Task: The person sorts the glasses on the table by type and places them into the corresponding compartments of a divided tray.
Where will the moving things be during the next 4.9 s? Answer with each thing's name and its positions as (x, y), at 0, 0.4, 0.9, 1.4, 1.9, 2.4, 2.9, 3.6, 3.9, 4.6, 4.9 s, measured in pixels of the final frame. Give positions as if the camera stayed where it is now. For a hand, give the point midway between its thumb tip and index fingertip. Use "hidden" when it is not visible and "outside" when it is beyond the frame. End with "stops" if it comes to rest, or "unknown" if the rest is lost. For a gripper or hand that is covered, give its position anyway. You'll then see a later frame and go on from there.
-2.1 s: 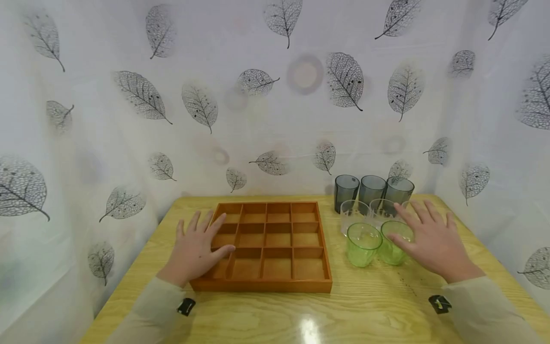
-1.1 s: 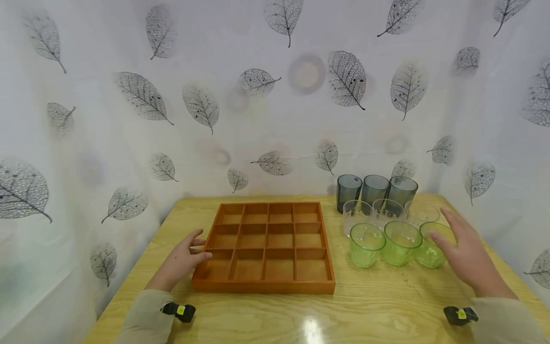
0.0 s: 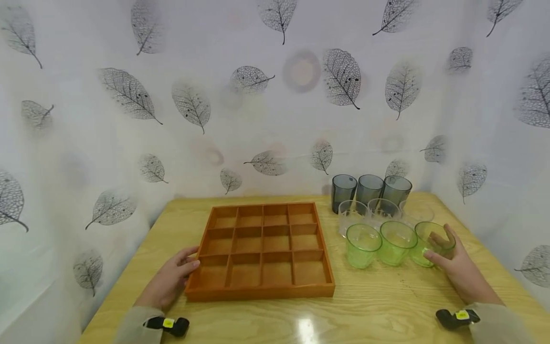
green translucent glass: (431, 245) (430, 245) (432, 245) (437, 243) (452, 230) (429, 217) (386, 204) (333, 202) (315, 202) (279, 199) (264, 198)
right hand: (440, 236) (434, 237) (432, 238) (439, 235) (454, 225) (431, 211) (387, 198) (333, 194) (316, 193) (278, 191) (264, 192)

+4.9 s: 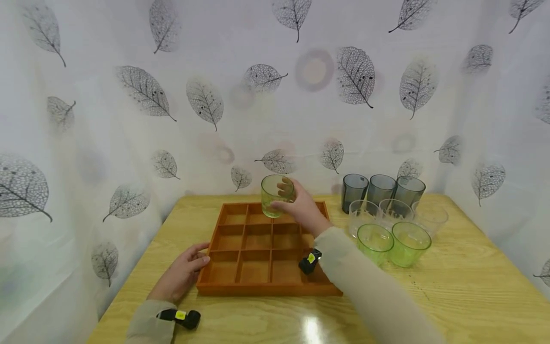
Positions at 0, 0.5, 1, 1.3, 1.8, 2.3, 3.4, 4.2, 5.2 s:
green translucent glass: (276, 196) (264, 201) (264, 206) (262, 208) stops
right hand: (276, 189) (263, 196) (264, 202) (263, 205) (263, 206) (265, 202) (306, 182) (360, 190) (423, 224)

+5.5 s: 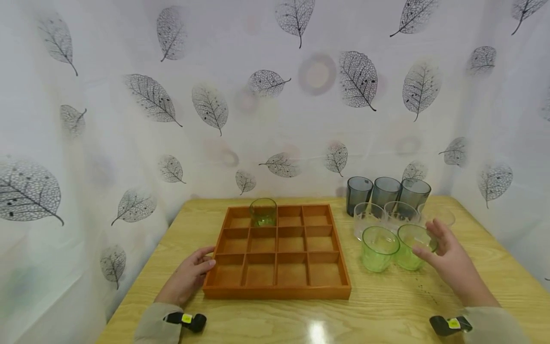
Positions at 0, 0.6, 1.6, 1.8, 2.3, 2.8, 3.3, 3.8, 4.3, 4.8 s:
green translucent glass: (414, 247) (414, 247) (416, 249) (419, 249) (426, 241) (419, 224) (394, 209) (367, 201) (339, 199) (320, 195)
right hand: (427, 232) (423, 235) (417, 239) (418, 238) (426, 231) (419, 213) (394, 201) (365, 192) (339, 189) (320, 186)

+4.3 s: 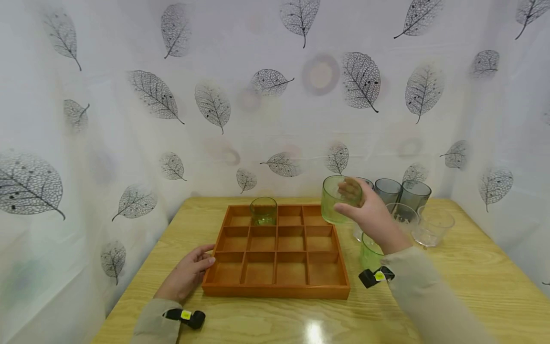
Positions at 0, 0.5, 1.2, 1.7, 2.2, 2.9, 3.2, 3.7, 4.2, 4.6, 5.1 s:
green translucent glass: (340, 200) (321, 195) (301, 197) (295, 201) (294, 208) stops
right hand: (340, 190) (321, 186) (302, 187) (296, 192) (295, 201) (293, 206) (293, 207) (295, 205) (299, 196) (306, 191) (320, 190)

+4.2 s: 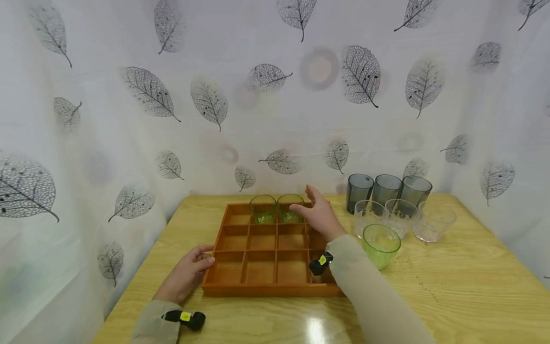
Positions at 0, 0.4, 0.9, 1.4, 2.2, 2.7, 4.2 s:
right hand: (298, 194) (305, 188) (319, 187) (344, 192) (390, 222) (388, 232) (378, 238)

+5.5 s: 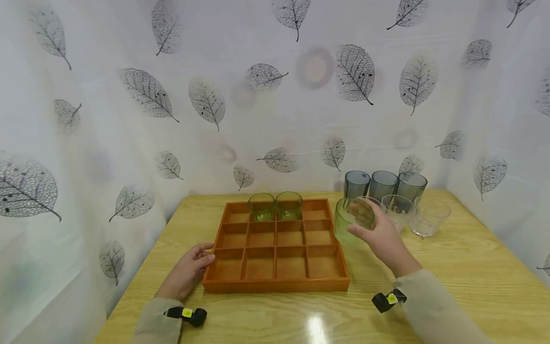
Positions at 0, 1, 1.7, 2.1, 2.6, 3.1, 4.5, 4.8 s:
green translucent glass: (354, 221) (324, 196) (319, 202) stops
right hand: (354, 210) (324, 184) (320, 194) (319, 197) (319, 198) (320, 190) (411, 183) (436, 190)

